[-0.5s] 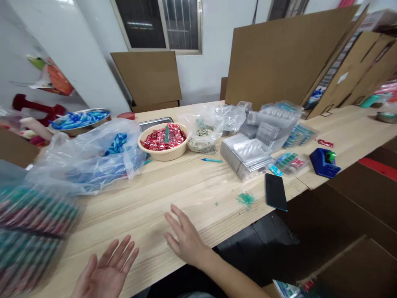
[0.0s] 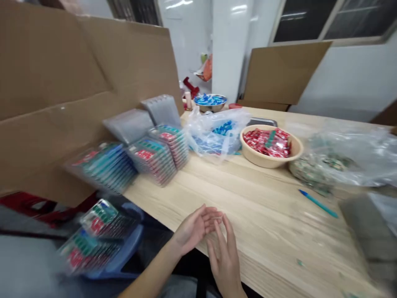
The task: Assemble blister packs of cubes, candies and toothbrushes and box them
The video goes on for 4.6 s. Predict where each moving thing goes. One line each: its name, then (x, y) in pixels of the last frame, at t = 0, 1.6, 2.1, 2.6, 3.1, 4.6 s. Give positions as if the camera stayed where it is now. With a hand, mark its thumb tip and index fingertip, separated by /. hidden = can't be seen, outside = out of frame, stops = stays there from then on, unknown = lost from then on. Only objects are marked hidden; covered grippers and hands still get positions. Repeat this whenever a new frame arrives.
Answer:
left hand: (205, 205)/(216, 210) (70, 216)/(71, 219) unknown
right hand: (212, 242)/(216, 223) (194, 231)/(195, 216) (196, 230)/(197, 216) (197, 231)/(197, 216) (198, 232)/(197, 217) (193, 229)/(193, 221)

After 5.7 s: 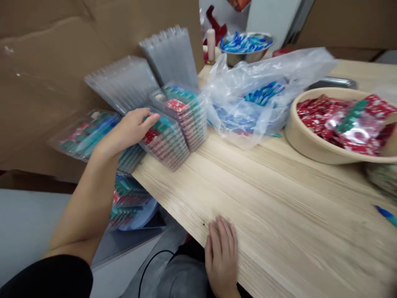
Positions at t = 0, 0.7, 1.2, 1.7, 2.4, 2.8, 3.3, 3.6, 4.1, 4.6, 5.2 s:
clear plastic insert with five green cubes: (352, 117) (352, 117) (352, 117) (352, 117) (352, 117) (352, 117) (352, 117) (352, 117) (344, 120) (336, 110) (306, 136)
blue and teal toothbrush: (275, 135) (275, 135) (275, 135) (275, 135) (275, 135) (265, 138) (286, 163) (271, 100) hidden hidden hidden
left hand: (160, 116)/(157, 122) (162, 117)/(160, 120) (254, 289)/(280, 267) (263, 290)/(267, 239) (279, 167)/(276, 161) (263, 140)/(265, 135) (276, 167)/(278, 167) (279, 94)/(280, 97) (355, 140)/(345, 134) (349, 121)/(335, 122) (320, 148)/(319, 148)
right hand: (212, 237)/(209, 225) (220, 246)/(217, 231) (202, 285)/(209, 251) outside outside/(282, 291) outside/(268, 283) outside/(267, 279) outside/(270, 283) outside/(271, 289) outside/(267, 287) outside/(275, 287)

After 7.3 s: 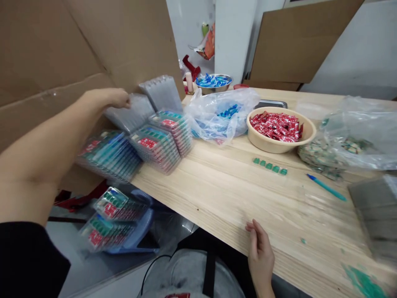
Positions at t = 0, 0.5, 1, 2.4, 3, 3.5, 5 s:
clear plastic blister tray: (135, 108) (174, 130) (237, 167) (240, 204) (249, 220) stops
blue and teal toothbrush: hidden hidden hidden hidden hidden (236, 115) (262, 210)
right hand: (252, 233)/(252, 225) (254, 238)/(248, 226) (277, 236)/(266, 215) (259, 216)/(286, 206) unknown

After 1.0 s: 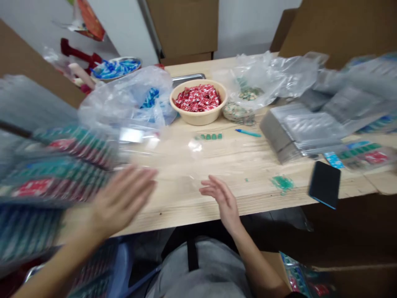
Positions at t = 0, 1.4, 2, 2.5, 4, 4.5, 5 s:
clear plastic blister tray: (160, 153) (190, 182) (206, 189) stops
blue and teal toothbrush: hidden hidden hidden (148, 97) (212, 173) stops
left hand: (159, 188)/(162, 179) (191, 169)/(202, 159) unknown
right hand: (216, 191)/(208, 179) (209, 181)/(224, 161) unknown

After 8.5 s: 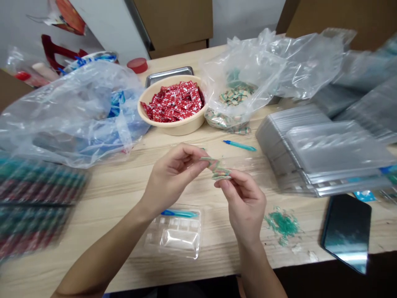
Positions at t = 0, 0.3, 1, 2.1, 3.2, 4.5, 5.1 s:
stack of small green and beige packets: (221, 174) (218, 172) (211, 178) (180, 202) (114, 282) (149, 237) (149, 238)
left hand: (213, 162)/(208, 160) (210, 171)/(211, 169) (204, 179)/(208, 176) (168, 210)/(171, 205) outside (136, 249)/(141, 242) (169, 125)/(180, 122)
right hand: (218, 179)/(221, 173) (215, 178)/(219, 166) (210, 184)/(212, 165) (185, 207)/(166, 192) outside (147, 236)/(147, 236) (220, 220)/(218, 206)

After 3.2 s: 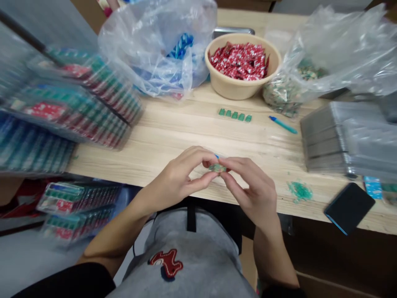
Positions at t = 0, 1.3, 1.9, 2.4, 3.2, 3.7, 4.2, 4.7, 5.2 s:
stack of small green and beige packets: (217, 168) (198, 169) stops
red candy packet: hidden hidden hidden (247, 72) (215, 176) stops
left hand: (215, 174)/(219, 167) (194, 170)/(196, 168) (241, 84)/(249, 85) (244, 74)/(246, 73) (204, 168)/(206, 165) (280, 141)/(302, 153) (200, 144)/(206, 132) (207, 164)/(212, 158) (228, 131)/(232, 133)
right hand: (222, 174)/(215, 162) (201, 165)/(199, 166) (263, 171)/(271, 159) (266, 174)/(267, 163) (226, 176)/(222, 171) (292, 179)/(315, 159) (262, 186)/(283, 176) (260, 185)/(268, 174) (261, 187)/(263, 177)

